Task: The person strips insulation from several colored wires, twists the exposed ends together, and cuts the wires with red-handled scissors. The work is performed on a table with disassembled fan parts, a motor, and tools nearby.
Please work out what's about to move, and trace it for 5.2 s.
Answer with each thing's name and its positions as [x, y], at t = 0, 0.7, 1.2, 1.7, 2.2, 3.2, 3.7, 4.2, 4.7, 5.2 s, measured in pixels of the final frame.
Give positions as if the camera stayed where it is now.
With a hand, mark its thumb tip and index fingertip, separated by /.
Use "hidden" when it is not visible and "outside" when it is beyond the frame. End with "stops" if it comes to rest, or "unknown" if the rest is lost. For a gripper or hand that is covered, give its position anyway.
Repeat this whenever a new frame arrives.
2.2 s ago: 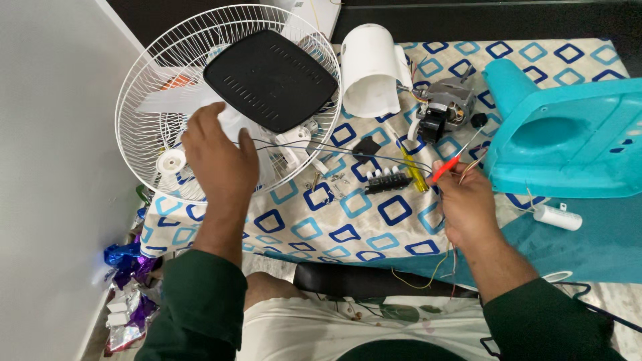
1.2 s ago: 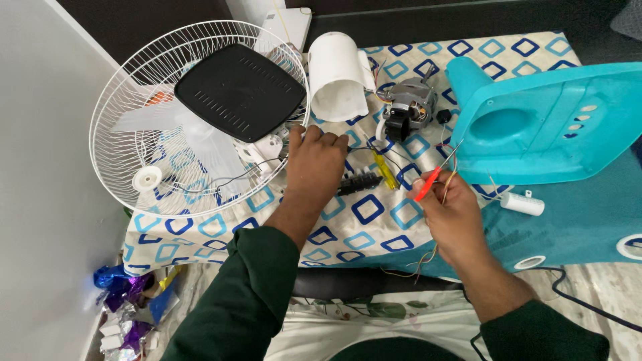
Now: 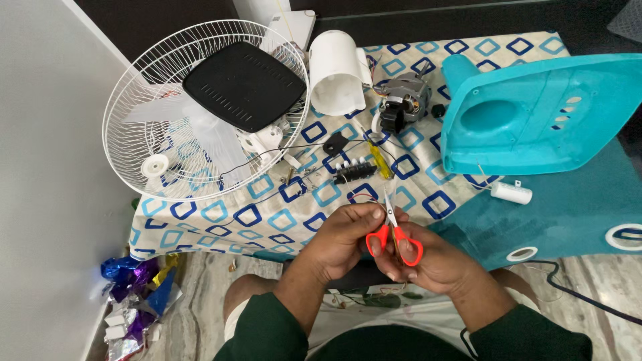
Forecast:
red-handled scissors: [392, 229] [423, 250] [490, 205] [435, 190] [443, 191] [429, 177] stops
yellow wire: [399, 286] [357, 220] [317, 225] [309, 276] [302, 282] [352, 241] [368, 248] [367, 265] [444, 245] [459, 245]
red wire: [386, 284] [357, 221] [312, 226] [297, 247] [267, 230] [356, 211] [366, 241] [321, 225] [340, 200] [382, 149]
white wire: hidden [357, 220] [317, 224] [290, 282] [267, 254] [345, 264] [364, 258] [324, 230] [348, 208] [379, 180]
left hand: [377, 210]/[397, 217] [287, 167]/[298, 176] [223, 163]/[233, 169] [311, 209]/[317, 223] [257, 255]/[267, 266] [359, 203]/[364, 212] [364, 206]/[375, 212] [293, 185]/[303, 191] [354, 208]/[357, 215] [396, 121]/[403, 125]
right hand: [408, 234]/[378, 252] [436, 264]/[403, 260] [476, 210]/[466, 212] [438, 208]/[453, 185] [445, 202]/[447, 188] [398, 217]/[401, 210] [378, 224]/[370, 226] [449, 178]/[444, 181] [461, 174]/[456, 177] [477, 183]/[473, 186]

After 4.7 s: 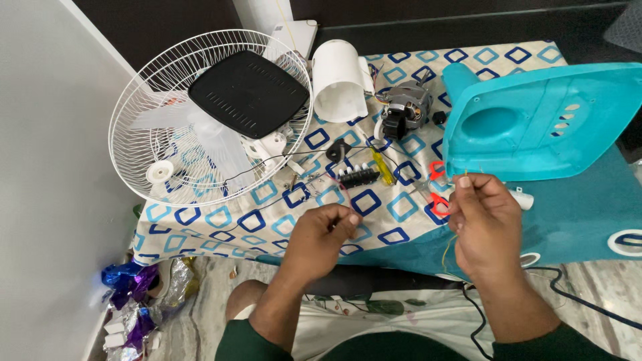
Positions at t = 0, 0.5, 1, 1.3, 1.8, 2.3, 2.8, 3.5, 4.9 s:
yellow wire: [447, 251] [462, 251] [461, 247] [460, 246] [445, 249] [424, 255] [430, 259] stops
black wire: [305, 152] [305, 152] [305, 152] [305, 152] [305, 152] [305, 152] [288, 151] [218, 133] [364, 297]
red wire: [343, 206] [385, 156] [421, 155] [416, 161] [406, 184] stops
white wire: [352, 214] [382, 186] [421, 166] [426, 168] [432, 175] stops
left hand: [357, 214]/[360, 220] [399, 128]/[406, 132] [440, 84]/[448, 94] [445, 96]/[448, 105] [433, 128]/[428, 125] [315, 163]/[320, 158] [295, 145]/[305, 140] [233, 125]/[240, 113] [401, 253]/[404, 262]
right hand: [464, 180]/[459, 183] [479, 189]/[475, 192] [473, 194]/[469, 198] [469, 196]/[465, 199] [455, 197]/[451, 200] [428, 208]/[418, 204] [434, 211]/[426, 206] [426, 216]/[417, 210] [409, 207]/[408, 206]

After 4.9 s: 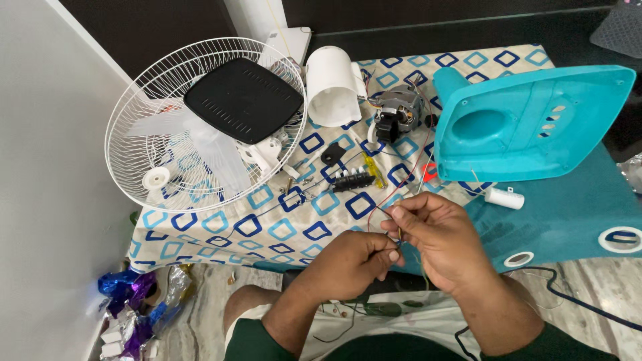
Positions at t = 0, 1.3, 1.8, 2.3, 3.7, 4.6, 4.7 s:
yellow wire: [420, 266] [399, 268] [400, 275] [406, 269] [401, 263] [317, 213] [308, 215]
black wire: [357, 301] [373, 218] [363, 232] [385, 271] [391, 255] [317, 214] [308, 216]
left hand: [393, 256]/[396, 265] [349, 206]/[351, 187] [336, 196]/[345, 200] [375, 223]/[380, 220] [378, 232]/[383, 237] [198, 171]/[191, 171] [188, 174]/[176, 173]
right hand: [400, 211]/[399, 210] [394, 228]/[394, 225] [383, 244]/[384, 242] [393, 231]/[389, 228] [391, 234]/[391, 243] [405, 225]/[404, 247] [403, 227]/[401, 250]

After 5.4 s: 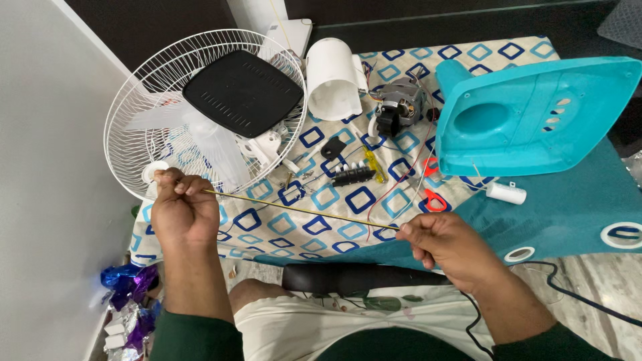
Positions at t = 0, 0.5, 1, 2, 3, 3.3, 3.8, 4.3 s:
yellow wire: [303, 211] [302, 209] [305, 210] [310, 190] [302, 179] [298, 175] [298, 181] [298, 181]
black wire: [303, 212] [302, 210] [305, 211] [309, 192] [304, 180] [301, 178] [314, 176] [340, 193]
left hand: [157, 174]/[158, 173] [150, 171]/[152, 172] [152, 174]/[154, 175] [173, 180]/[180, 182] [199, 217]/[199, 218] [211, 210]/[210, 211] [222, 210]/[203, 212] [226, 216]/[201, 212]
right hand: [405, 228]/[400, 240] [417, 228]/[412, 241] [424, 229]/[418, 238] [457, 200]/[449, 207] [416, 154]/[413, 159] [415, 146]/[411, 148] [415, 143]/[405, 140] [460, 152]/[452, 153]

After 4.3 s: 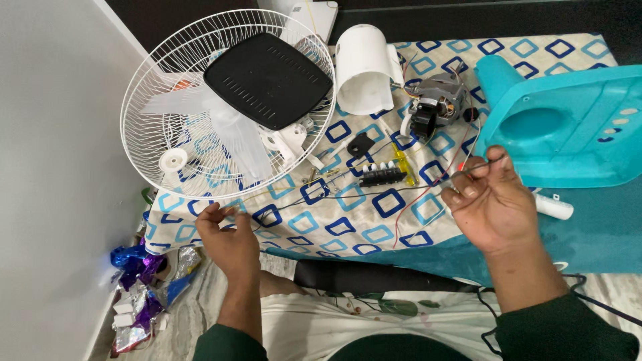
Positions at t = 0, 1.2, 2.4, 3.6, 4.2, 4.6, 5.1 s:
black wire: [366, 195] [478, 257] [407, 264] [417, 265] [415, 277] [434, 280] [350, 220]
red wire: [425, 192] [421, 198] [365, 300] [410, 272] [411, 278] [435, 290] [347, 219]
left hand: [241, 210]/[216, 205] [389, 242]/[407, 236] [375, 234]/[388, 240] [423, 247]/[421, 242] [411, 231]/[416, 230] [375, 204]/[387, 214] [237, 178]/[243, 182]
right hand: [506, 160]/[498, 161] [473, 218]/[474, 217] [444, 217]/[438, 212] [425, 229]/[416, 233] [421, 235]/[411, 241] [409, 240]/[400, 256] [438, 236]/[432, 258]

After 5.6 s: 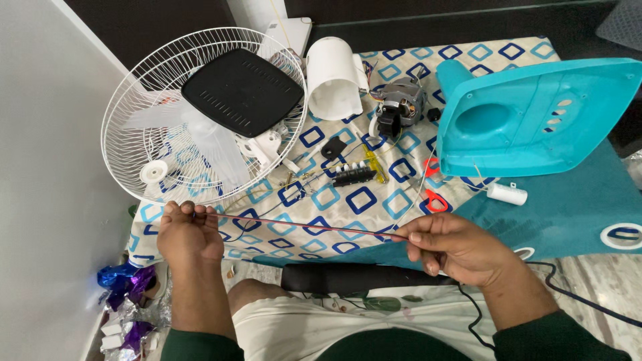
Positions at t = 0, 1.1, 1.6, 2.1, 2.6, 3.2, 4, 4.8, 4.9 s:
black wire: [306, 225] [294, 191] [297, 185] [299, 187] [298, 188] [316, 173] [358, 182] [368, 184] [367, 184]
red wire: [306, 226] [294, 193] [297, 185] [299, 189] [298, 189] [306, 181] [344, 186] [363, 186] [362, 186]
left hand: [167, 205]/[178, 205] [180, 220]/[180, 218] [193, 216]/[190, 218] [191, 221]/[184, 215] [182, 223]/[185, 218] [204, 219]/[187, 220] [270, 200]/[262, 192] [273, 195]/[271, 189] [268, 196]/[266, 191]
right hand: [414, 234]/[401, 236] [397, 165]/[401, 160] [399, 149]/[398, 136] [401, 149]/[395, 126] [402, 145]/[396, 126] [421, 151]/[412, 138] [472, 165]/[463, 158] [498, 168]/[497, 159] [497, 168]/[498, 159]

